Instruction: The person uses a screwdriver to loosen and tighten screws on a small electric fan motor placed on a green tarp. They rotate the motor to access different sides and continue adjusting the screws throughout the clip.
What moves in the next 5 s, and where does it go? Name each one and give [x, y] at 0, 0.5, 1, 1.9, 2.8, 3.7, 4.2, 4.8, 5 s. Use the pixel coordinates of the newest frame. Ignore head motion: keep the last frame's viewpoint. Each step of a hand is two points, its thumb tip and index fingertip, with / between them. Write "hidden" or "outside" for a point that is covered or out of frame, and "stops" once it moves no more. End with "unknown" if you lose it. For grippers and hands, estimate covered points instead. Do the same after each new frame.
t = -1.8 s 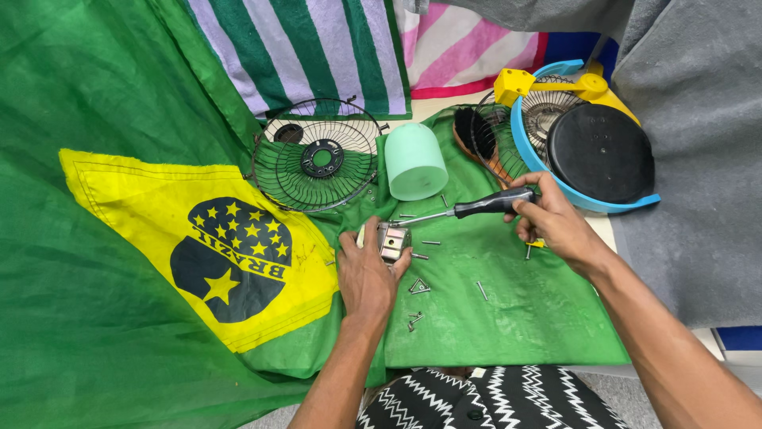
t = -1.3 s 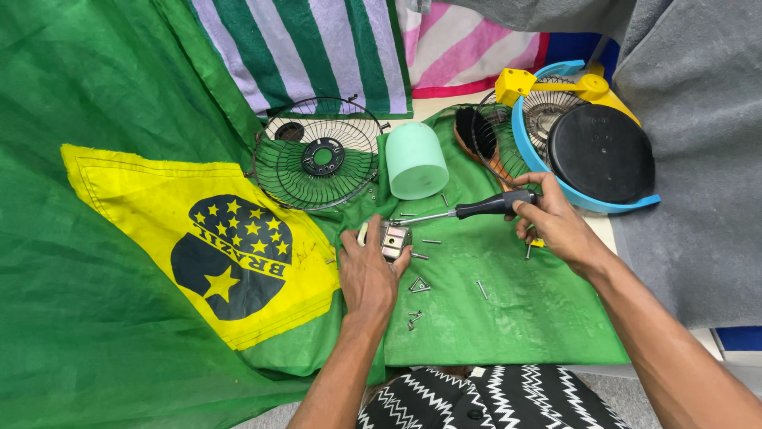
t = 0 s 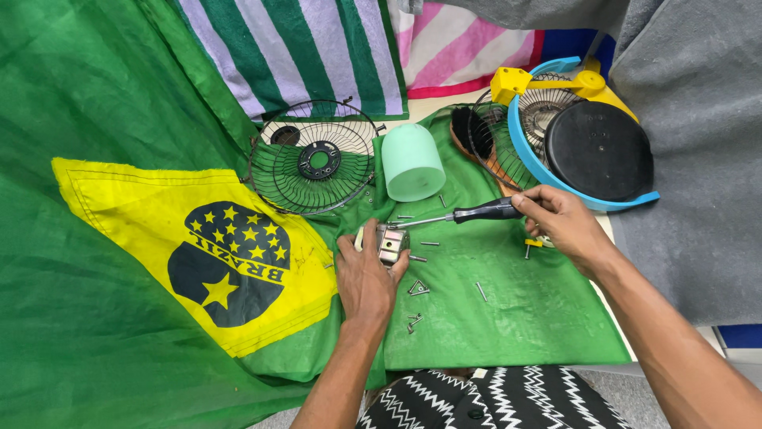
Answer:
black-handled screwdriver: [463, 214] [466, 222] [465, 219] [464, 219] [466, 225] [465, 222] [467, 224] [465, 229] [464, 230]
right hand: [516, 201]/[513, 205] [513, 221]/[509, 203] [521, 215]/[510, 206] [511, 204]/[504, 209] [516, 214]/[507, 223] [509, 209]/[522, 229] [509, 222]/[505, 230] [504, 220]/[511, 238] [503, 218]/[509, 235]

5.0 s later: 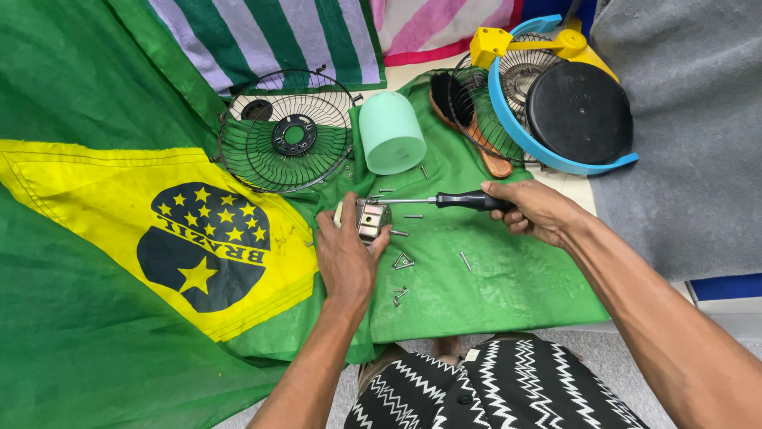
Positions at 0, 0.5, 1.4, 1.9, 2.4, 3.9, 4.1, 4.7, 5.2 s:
black-handled screwdriver: [446, 200] [450, 204] [443, 210] [458, 197] [443, 217] [407, 223] stops
long silver screw: [413, 216] [413, 216] [413, 216] [413, 216] [413, 216] [420, 223] [424, 220] [395, 231] [368, 242]
left hand: [388, 233]/[352, 194] [390, 229]/[348, 190] [385, 237]/[349, 194] [385, 249]/[355, 194] [385, 248]/[351, 196] [390, 249]/[352, 195] [390, 249]/[353, 195] [387, 256]/[354, 196] [379, 249]/[353, 194]
right hand: [485, 185]/[491, 203] [482, 212]/[483, 210] [482, 207]/[476, 208] [506, 205]/[500, 208] [484, 234]/[499, 212] [432, 228]/[431, 220] [436, 221]/[434, 216] [408, 229]/[407, 217] [380, 247]/[380, 228]

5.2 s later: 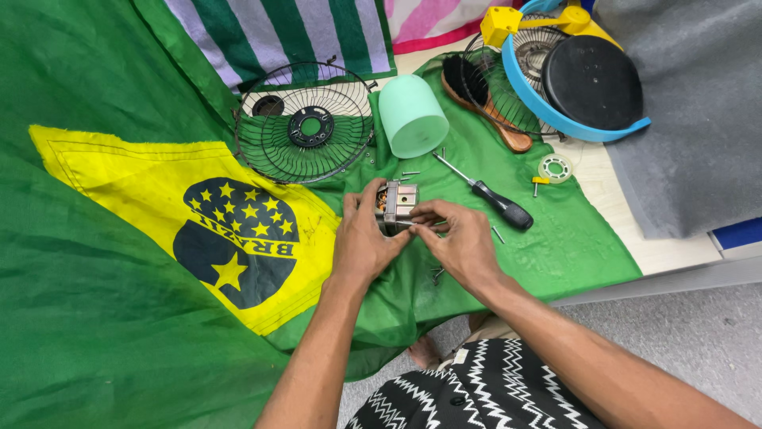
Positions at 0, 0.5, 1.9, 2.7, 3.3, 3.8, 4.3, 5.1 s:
left hand: [410, 231]/[381, 178] [407, 232]/[376, 178] [405, 232]/[371, 182] stops

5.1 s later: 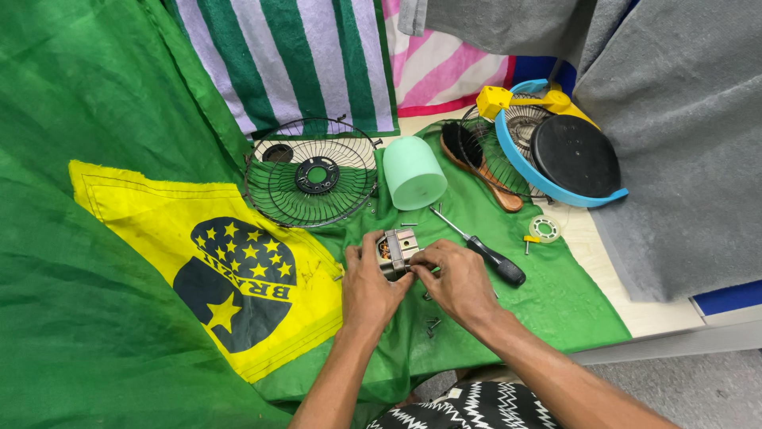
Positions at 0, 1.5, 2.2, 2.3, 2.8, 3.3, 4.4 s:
long silver screw: [405, 265] [410, 249] hidden hidden hidden hidden hidden
left hand: [413, 273]/[378, 231] [394, 256]/[380, 217] [396, 272]/[383, 232] [395, 274]/[382, 233] [390, 274]/[377, 233] [389, 274]/[371, 231] [395, 271]/[378, 231]
right hand: [415, 271]/[413, 257] [421, 252]/[423, 236] [433, 265]/[436, 253] [445, 262]/[448, 250] [458, 259]/[464, 235] [448, 237]/[450, 225] [418, 215]/[415, 206]

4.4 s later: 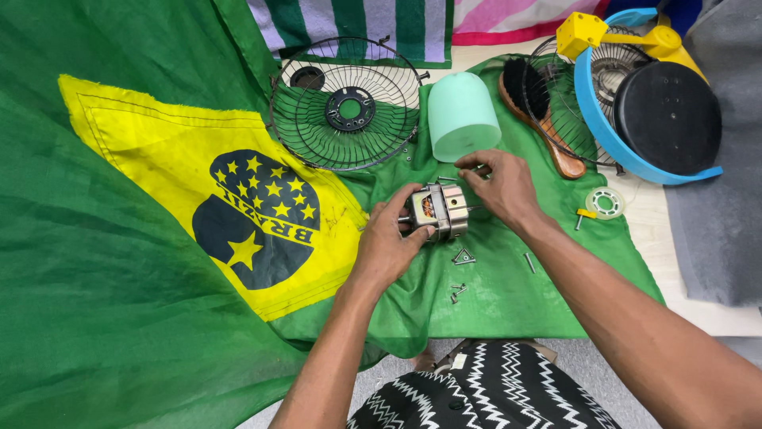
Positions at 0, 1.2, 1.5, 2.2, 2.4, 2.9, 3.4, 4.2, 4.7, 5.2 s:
small metal nut: hidden hidden hidden [428, 199] [428, 199] [429, 195] [432, 190] [438, 184] [426, 195] [420, 202]
left hand: [429, 234]/[417, 186] [425, 234]/[413, 187] [424, 233]/[414, 187] [427, 234]/[416, 187] [427, 236]/[416, 187] [425, 227]/[404, 184] [432, 202]/[428, 176] [431, 193]/[429, 183] [421, 198]/[420, 186] [411, 213]/[413, 203]
right hand: [464, 173]/[462, 161] [422, 162]/[418, 160] [427, 151]/[416, 149] [436, 201]/[429, 193] [436, 204]/[431, 195] [438, 198]/[434, 192] [442, 191]/[437, 188] [449, 183]/[438, 183] [445, 187]/[437, 183] [442, 190]/[435, 184]

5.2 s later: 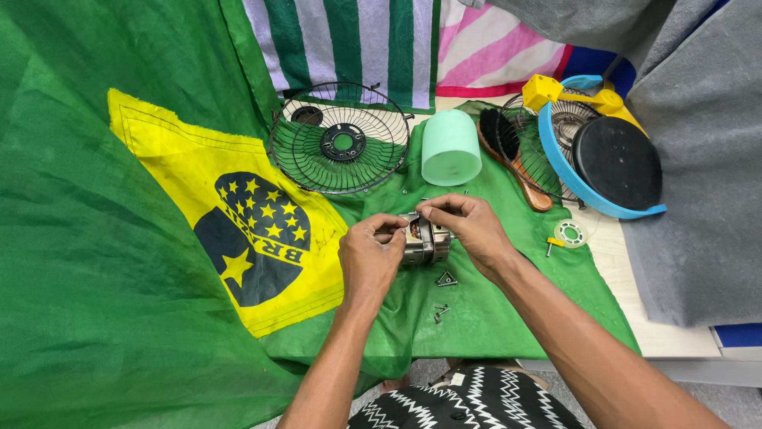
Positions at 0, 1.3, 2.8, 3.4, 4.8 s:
small metal nut: [408, 222] [416, 259] [425, 255] [417, 251] hidden
left hand: [401, 231]/[402, 222] [414, 260]/[410, 254] [421, 257]/[415, 251] [417, 254]/[410, 247] [411, 246]/[408, 246]
right hand: [428, 212]/[422, 208] [455, 261]/[452, 256] [457, 262]/[448, 261] [453, 258]/[445, 257] [453, 257]/[442, 257]

